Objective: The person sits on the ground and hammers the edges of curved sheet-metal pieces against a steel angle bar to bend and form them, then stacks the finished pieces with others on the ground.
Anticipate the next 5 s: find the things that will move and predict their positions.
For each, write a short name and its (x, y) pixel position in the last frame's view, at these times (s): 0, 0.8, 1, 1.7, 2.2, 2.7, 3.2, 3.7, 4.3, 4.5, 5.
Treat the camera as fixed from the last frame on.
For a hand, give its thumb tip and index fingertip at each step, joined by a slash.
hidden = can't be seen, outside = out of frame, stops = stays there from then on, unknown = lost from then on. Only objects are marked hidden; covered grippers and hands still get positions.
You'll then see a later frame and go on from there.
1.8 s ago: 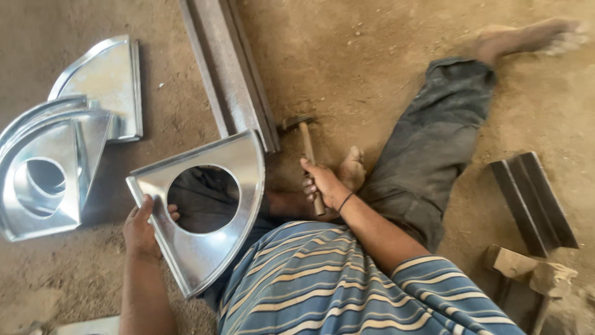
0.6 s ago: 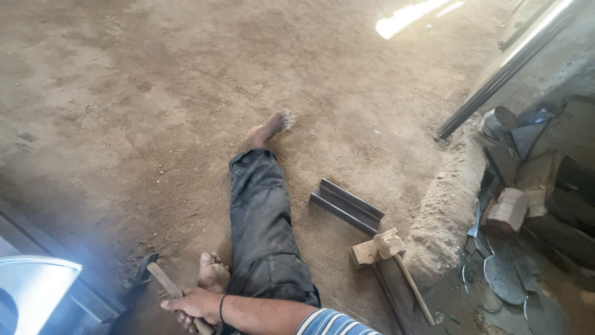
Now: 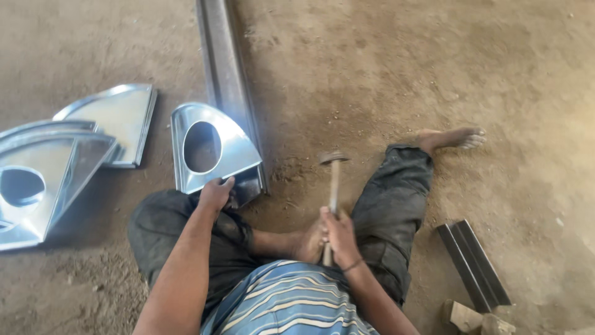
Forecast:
wooden-handled metal hammer: (333, 197) (418, 332) (407, 333) hidden hidden hidden (382, 175) (241, 172) (249, 141) (238, 179) (241, 154)
quarter-circle metal sheet with hole: (210, 151) (213, 147) (212, 151) (212, 151) (212, 151) (208, 152) (188, 190) (186, 195) (183, 198) stops
left hand: (240, 171)/(237, 180) (210, 175)/(208, 181) (120, 154)/(114, 158) (290, 219)/(290, 221) (279, 251)/(279, 235) (223, 159)/(229, 149) (180, 194)/(169, 189) (177, 202)/(175, 194) stops
right hand: (325, 209)/(326, 212) (417, 272)/(413, 263) (399, 278)/(396, 277) (391, 329)/(390, 325) (389, 302)/(387, 301) (413, 255)/(411, 256) (381, 195)/(366, 199) (252, 187)/(253, 203) (260, 170)/(257, 186) (250, 185)/(252, 203) (247, 180)/(254, 184)

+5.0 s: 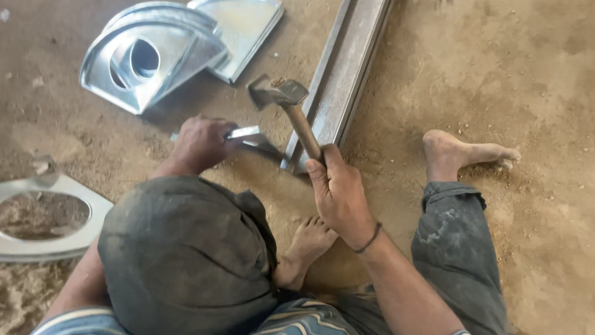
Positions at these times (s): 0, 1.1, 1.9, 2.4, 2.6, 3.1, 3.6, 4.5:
wooden-handled metal hammer: (307, 138) (372, 216) (382, 205) (382, 205) (382, 205) (377, 210) (386, 210) (353, 208)
quarter-circle metal sheet with hole: (244, 138) (291, 107) (266, 124) (268, 135) (266, 138) (275, 124) (287, 113) (278, 109)
left hand: (240, 137)/(240, 130) (328, 121)/(315, 82) (297, 145)/(279, 134) (305, 150)/(285, 143) (307, 153)/(289, 146) (306, 148)/(290, 145) (323, 139)/(302, 129) (317, 143)/(297, 124)
right hand: (305, 160)/(311, 165) (365, 225)/(368, 222) (309, 181)/(340, 161) (314, 170)/(340, 140) (324, 176)/(352, 147) (359, 226)/(380, 217) (368, 234)/(370, 243) (347, 234)/(342, 243)

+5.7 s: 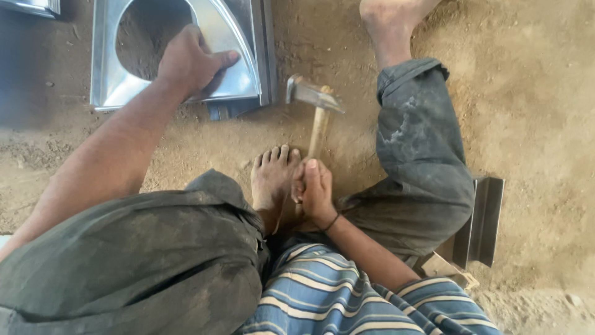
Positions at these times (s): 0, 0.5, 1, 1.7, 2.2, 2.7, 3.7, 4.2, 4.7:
wooden-handled metal hammer: (316, 140) (307, 127) (301, 134) (305, 132) (325, 142) (304, 134) (326, 135) (298, 136) (325, 142)
quarter-circle metal sheet with hole: (170, 45) (169, 41) (168, 45) (170, 45) (171, 53) (172, 54) (175, 69) (177, 67) (178, 73)
left hand: (234, 59)/(201, 50) (237, 66)/(205, 56) (236, 75)/(205, 64) (239, 87)/(207, 73) (239, 95)/(208, 81) (239, 103)/(210, 85) (239, 121)/(212, 94) (237, 132)/(211, 103) (234, 136)/(210, 106)
right hand: (311, 155)/(302, 173) (307, 154)/(302, 168) (306, 155)/(301, 169) (303, 154)/(299, 170) (312, 155)/(303, 169) (303, 158)/(295, 175) (313, 152)/(299, 172) (297, 156)/(290, 176) (311, 156)/(300, 175)

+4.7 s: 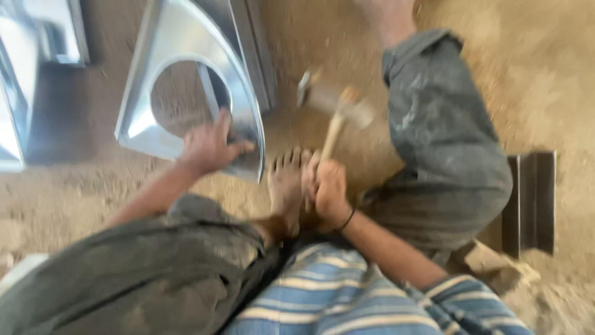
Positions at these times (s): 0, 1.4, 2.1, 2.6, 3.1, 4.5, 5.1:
wooden-handled metal hammer: (331, 140) (295, 142) (299, 140) (310, 133) (317, 131) (294, 144) (307, 148)
quarter-circle metal sheet with hole: (192, 95) (199, 106) (198, 107) (207, 104) (206, 105) (203, 114) (198, 119)
left hand: (250, 146)/(226, 121) (246, 168)/(224, 126) (242, 173)/(224, 134) (255, 135)/(237, 127) (263, 126)/(244, 123) (260, 140)/(242, 135) (257, 150)/(239, 141)
right hand: (324, 155)/(316, 175) (307, 164)/(305, 186) (302, 155)/(306, 178) (302, 150)/(308, 154) (311, 148)/(318, 154) (305, 156)/(302, 173) (304, 159)/(302, 178)

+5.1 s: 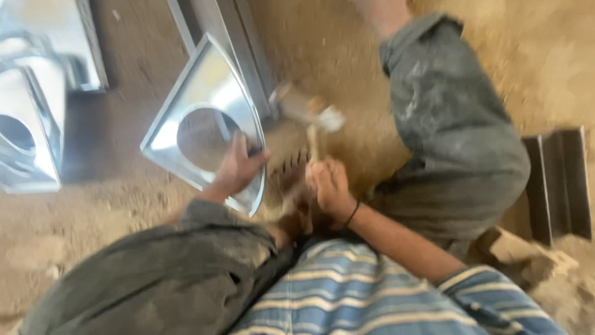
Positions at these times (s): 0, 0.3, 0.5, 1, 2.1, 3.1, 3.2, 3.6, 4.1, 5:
wooden-handled metal hammer: (313, 147) (318, 143) (307, 131) (298, 145) (301, 128) (309, 125) (322, 137) (297, 143) (313, 135) (319, 129)
quarter-circle metal sheet with hole: (208, 128) (208, 132) (210, 134) (209, 138) (209, 145) (207, 152) (205, 153) (206, 155) (212, 144) (206, 156)
left hand: (266, 154)/(249, 146) (268, 159)/(254, 146) (262, 163)/(257, 146) (265, 170)/(255, 148) (262, 179)/(252, 156) (267, 187)/(239, 159) (265, 186)/(237, 162) (264, 189)/(238, 165) (216, 116)/(190, 98) (219, 96)/(204, 109)
right hand: (310, 158)/(311, 177) (317, 156)/(315, 174) (314, 155)/(312, 175) (309, 155)/(309, 172) (310, 154)/(306, 175) (316, 149)/(309, 174) (318, 148)/(311, 173) (306, 151)/(308, 173) (307, 148)/(312, 155) (318, 155)/(319, 161)

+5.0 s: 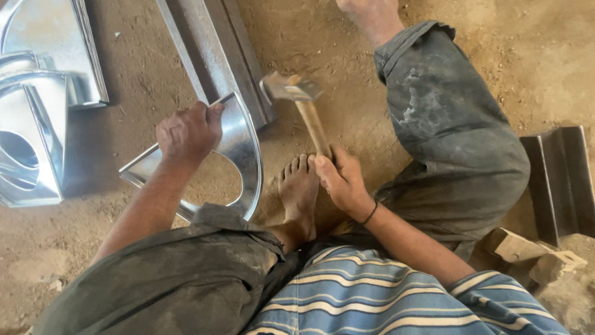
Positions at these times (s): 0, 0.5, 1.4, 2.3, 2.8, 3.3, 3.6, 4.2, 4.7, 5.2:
wooden-handled metal hammer: (317, 135) (320, 148) (314, 141) (305, 146) (335, 125) (338, 116) (339, 116) (338, 118) (343, 126) (339, 125)
quarter-circle metal sheet with hole: (206, 166) (206, 170) (206, 176) (205, 170) (197, 177) (10, 306) (82, 327) outside outside outside
quarter-circle metal sheet with hole: (22, 151) (22, 151) (22, 151) (22, 151) (22, 151) (22, 151) (22, 151) (22, 151) (22, 151) (86, 159)
left hand: (218, 106)/(203, 119) (222, 111)/(207, 123) (230, 119)/(212, 130) (233, 122)/(215, 130) (221, 195)/(206, 183) (39, 291)/(21, 302) (91, 326)/(28, 331) (144, 309)/(122, 305) (115, 186)/(60, 186) (137, 176)/(135, 172)
right hand: (317, 161)/(318, 167) (313, 161)/(310, 179) (315, 157)/(315, 176) (308, 150)/(312, 171) (336, 118)/(331, 144) (338, 108)/(334, 128) (340, 111)/(335, 130) (338, 116)/(335, 134) (344, 126)/(340, 141) (338, 131)/(336, 145)

